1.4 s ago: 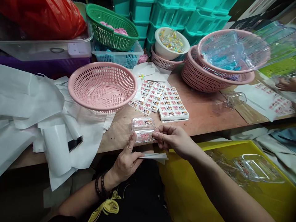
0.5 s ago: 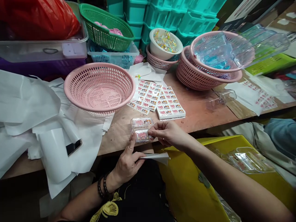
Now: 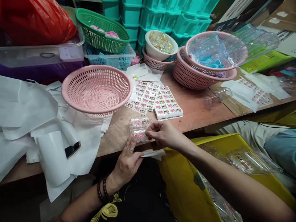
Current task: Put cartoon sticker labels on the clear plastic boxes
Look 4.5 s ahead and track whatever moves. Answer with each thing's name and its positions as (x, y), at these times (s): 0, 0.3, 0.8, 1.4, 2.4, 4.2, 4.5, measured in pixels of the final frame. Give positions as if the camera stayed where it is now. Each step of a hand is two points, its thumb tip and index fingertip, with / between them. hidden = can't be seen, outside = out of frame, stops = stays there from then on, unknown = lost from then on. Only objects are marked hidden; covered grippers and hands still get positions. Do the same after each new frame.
clear plastic box: (141, 131) (141, 131) (139, 132) (159, 128) hidden hidden hidden
clear plastic box: (222, 95) (222, 95) (222, 95) (222, 95) (222, 95) (194, 106) (143, 125)
clear plastic box: (210, 101) (210, 101) (210, 101) (210, 101) (210, 101) (192, 120) (154, 141)
white sticker backing sheet with few labels: (152, 154) (149, 152) (149, 157) (153, 161) (163, 170) (135, 174) (117, 183)
cartoon sticker label: hidden hidden hidden hidden hidden (234, 95) (164, 102)
left hand: (139, 154)/(143, 155) (138, 152)/(142, 154) (138, 162)/(140, 162) (151, 158)/(145, 157) (162, 166)/(158, 146) (145, 135)/(141, 127) (140, 132)/(133, 116)
right hand: (144, 132)/(149, 135) (148, 133)/(153, 131) (149, 131)/(141, 122) (167, 127)/(165, 114) (238, 197)/(237, 184) (199, 113)/(226, 96) (157, 134)/(160, 106)

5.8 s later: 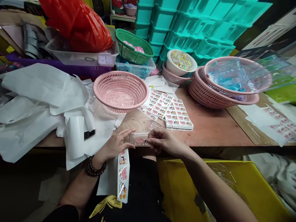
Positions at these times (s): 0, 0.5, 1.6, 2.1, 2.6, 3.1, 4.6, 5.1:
clear plastic box: (140, 139) (138, 138) (141, 139) (168, 138) hidden hidden hidden hidden
white sticker backing sheet with few labels: (117, 176) (117, 175) (117, 174) (120, 177) (150, 162) (148, 172) (144, 170) (147, 186)
cartoon sticker label: hidden hidden hidden hidden hidden hidden (152, 161) (178, 108)
left hand: (135, 144)/(136, 129) (135, 145)/(137, 129) (135, 144)/(137, 131) (133, 138)/(130, 124) (143, 131)/(134, 143) (151, 160)/(146, 146) (147, 162)/(146, 160) (136, 168)/(138, 169)
right hand: (145, 138)/(150, 141) (142, 137)/(149, 140) (142, 138)/(150, 139) (175, 141)/(171, 132) (227, 193)/(234, 191) (155, 167)/(156, 167) (161, 164)/(154, 161) (166, 134)/(169, 115)

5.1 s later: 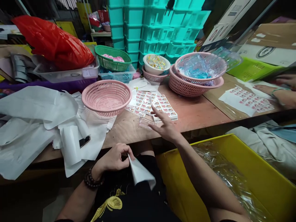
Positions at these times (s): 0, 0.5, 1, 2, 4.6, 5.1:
clear plastic box: (146, 124) (137, 134) (128, 122) (131, 136) hidden hidden
white sticker backing sheet with few labels: (141, 173) (139, 165) (123, 168) (130, 173) hidden (166, 91)
short stack of clear plastic boxes: hidden hidden hidden hidden (240, 59) (185, 100)
cartoon sticker label: (154, 101) (156, 114) (148, 121) (131, 137) hidden hidden
left hand: (130, 160)/(132, 161) (136, 138)/(134, 124) (120, 136)/(124, 127) (125, 139)/(130, 131) unknown
right hand: (150, 125)/(149, 109) (140, 125)/(159, 113) unknown

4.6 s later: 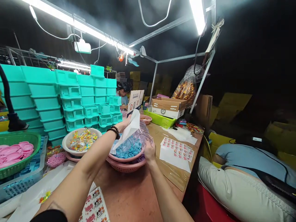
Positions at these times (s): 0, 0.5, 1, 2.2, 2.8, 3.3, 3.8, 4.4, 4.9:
short stack of clear plastic boxes: (144, 133) outside outside hidden hidden hidden hidden hidden hidden
right hand: (146, 138)/(144, 132) outside unknown

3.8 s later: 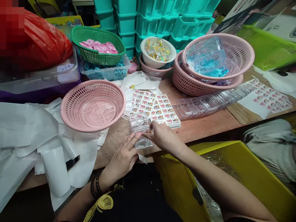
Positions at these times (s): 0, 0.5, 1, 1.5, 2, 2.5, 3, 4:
white sticker backing sheet with few labels: (142, 159) (114, 163) (61, 171) hidden hidden hidden hidden hidden
short stack of clear plastic boxes: (141, 131) (144, 141) (144, 141) (144, 141) (144, 141) (144, 141) (144, 141) (142, 129)
full sheet of cartoon stickers: (147, 104) (147, 104) (146, 102) (163, 86) (144, 187) (133, 174) (133, 174) (131, 154)
cartoon sticker label: hidden hidden hidden hidden hidden hidden (133, 153) (138, 118)
right hand: (146, 130)/(152, 128) (150, 146)/(149, 143) (149, 97)/(156, 96) (175, 82)/(168, 85) (154, 158)/(151, 152) (137, 163)/(142, 159) (140, 158)/(129, 154) (141, 115)/(144, 116)

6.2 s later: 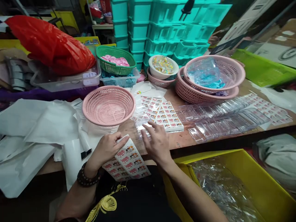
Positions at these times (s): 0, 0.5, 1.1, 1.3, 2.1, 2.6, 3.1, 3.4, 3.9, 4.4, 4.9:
full sheet of cartoon stickers: (127, 162) (140, 152) (143, 161) (142, 159) (138, 161) (137, 161) (144, 146) (144, 148) (146, 146) stops
cartoon sticker label: hidden hidden hidden hidden hidden (136, 147) (137, 159) (147, 122) stops
left hand: (130, 137)/(123, 145) (133, 144)/(128, 145) (142, 150)/(142, 148) (142, 148)/(143, 146) (141, 148)/(139, 149) (142, 147)/(137, 147) (139, 138)/(136, 141) (139, 142)/(141, 143) (139, 142)/(141, 145) stops
right hand: (140, 132)/(139, 125) (150, 143)/(149, 130) (144, 146)/(145, 146) (147, 146)/(144, 143) (143, 149)/(144, 149) (142, 158)/(134, 158) (148, 168)/(143, 167) (151, 117)/(157, 121) (147, 117)/(152, 120) stops

